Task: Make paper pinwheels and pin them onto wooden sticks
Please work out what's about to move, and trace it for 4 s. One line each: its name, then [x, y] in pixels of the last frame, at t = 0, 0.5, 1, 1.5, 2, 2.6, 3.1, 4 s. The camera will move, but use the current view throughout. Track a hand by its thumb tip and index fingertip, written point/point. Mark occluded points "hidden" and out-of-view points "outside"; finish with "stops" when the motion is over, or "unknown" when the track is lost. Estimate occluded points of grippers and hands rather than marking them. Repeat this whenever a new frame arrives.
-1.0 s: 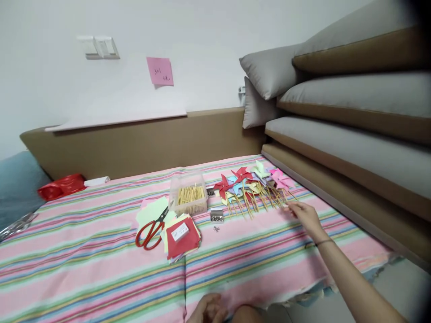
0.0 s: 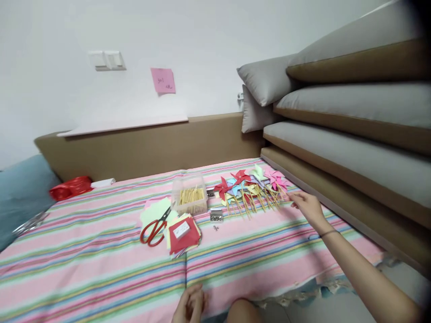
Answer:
red paper square with diagonal cuts: [184, 235] [184, 235] [190, 237] [185, 239] [185, 224] [215, 215] [232, 252] [228, 252]
small white labeled box: [181, 230] [181, 230] [185, 232] [174, 231] [181, 233] [187, 234] [187, 232] [169, 228]
right hand: [288, 194]/[287, 197] [203, 244]/[203, 242] [197, 236]/[198, 231] [192, 238]/[193, 227] [193, 227]/[200, 215] [221, 220]/[225, 213] [239, 242]/[241, 236] [187, 251]/[180, 247]

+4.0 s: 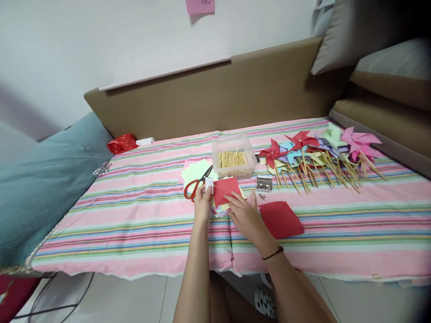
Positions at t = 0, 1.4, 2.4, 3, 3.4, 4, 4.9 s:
red paper square with diagonal cuts: [281, 220] [287, 219] hidden hidden hidden outside [307, 300]
small white labeled box: [209, 186] [226, 190] stops
left hand: [210, 186]/[210, 185] [232, 219]/[225, 209] unknown
right hand: [230, 210]/[222, 205] [289, 217]/[292, 220] unknown

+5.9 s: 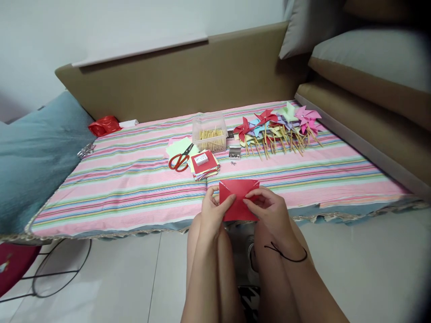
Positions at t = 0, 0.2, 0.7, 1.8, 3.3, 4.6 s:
red paper square with diagonal cuts: [239, 199] [239, 199] [238, 197] [237, 197] [242, 213] [241, 211]
left hand: [238, 195]/[225, 191] [242, 197]/[225, 191] [240, 195]/[224, 189] [238, 196]/[222, 189] [224, 188]/[226, 186] [240, 205]/[237, 200]
right hand: [245, 199]/[247, 198] [244, 199]/[247, 199] [245, 196]/[258, 176] [244, 197]/[255, 176] [245, 209]/[248, 182] [243, 208]/[248, 181]

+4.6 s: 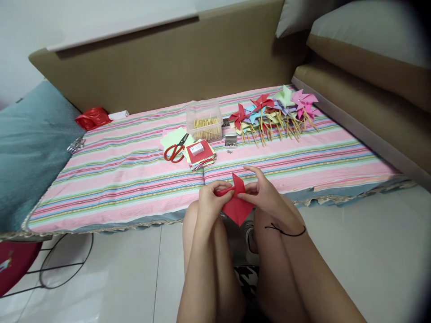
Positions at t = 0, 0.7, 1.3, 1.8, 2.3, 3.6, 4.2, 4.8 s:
red paper square with diagonal cuts: [236, 197] [237, 198] [237, 197] [237, 186] stops
left hand: [235, 192]/[232, 187] [235, 191]/[232, 188] [236, 191]/[232, 187] [237, 185]/[218, 174] [233, 183]/[215, 174] [234, 185]/[216, 174] [235, 185]/[216, 175] [228, 178]/[214, 174]
right hand: [238, 194]/[242, 169] [237, 194]/[242, 169] [237, 193]/[243, 170] [242, 180]/[255, 165] [238, 183]/[251, 166] [239, 185]/[251, 167] [238, 186]/[250, 166] [242, 183]/[254, 167]

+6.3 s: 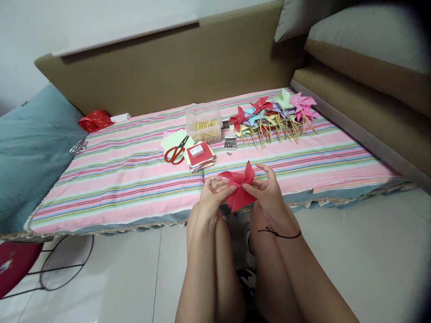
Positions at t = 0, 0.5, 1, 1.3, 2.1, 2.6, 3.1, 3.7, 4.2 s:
red paper square with diagonal cuts: [238, 187] [238, 187] [238, 188] [238, 188] [237, 188] [238, 189] [236, 190] [223, 179] [224, 179]
left hand: [236, 187]/[220, 181] [241, 188]/[224, 179] [240, 188]/[225, 179] [241, 187]/[224, 180] [238, 185]/[218, 181] [239, 187]/[220, 178] [235, 186]/[215, 179] [220, 177]/[202, 178] [222, 177]/[204, 178]
right hand: [243, 183]/[256, 167] [241, 185]/[253, 166] [241, 186]/[253, 167] [241, 185]/[253, 167] [241, 185]/[253, 167] [240, 186]/[252, 168] [241, 185]/[252, 167] [239, 190]/[235, 181] [235, 192]/[234, 190]

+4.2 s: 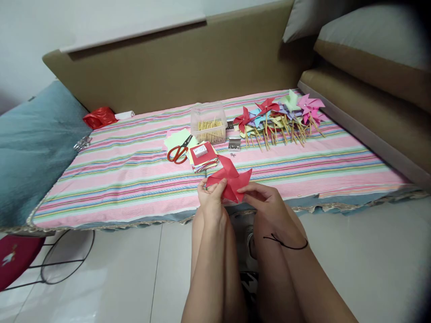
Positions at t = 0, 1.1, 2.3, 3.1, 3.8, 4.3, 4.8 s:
red paper square with diagonal cuts: [229, 180] [240, 182] [243, 182] [245, 183] [241, 172] [227, 165] [205, 161]
left hand: [227, 178]/[208, 179] [238, 182]/[216, 179] [242, 184]/[218, 179] [224, 175]/[220, 174] [242, 170]/[225, 156] [228, 163]/[209, 156] [202, 156]/[186, 157]
right hand: [241, 195]/[239, 192] [244, 185]/[262, 182] [246, 185]/[263, 169] [248, 184]/[257, 164] [244, 172]/[246, 149] [233, 155]/[234, 141] [234, 155]/[232, 156]

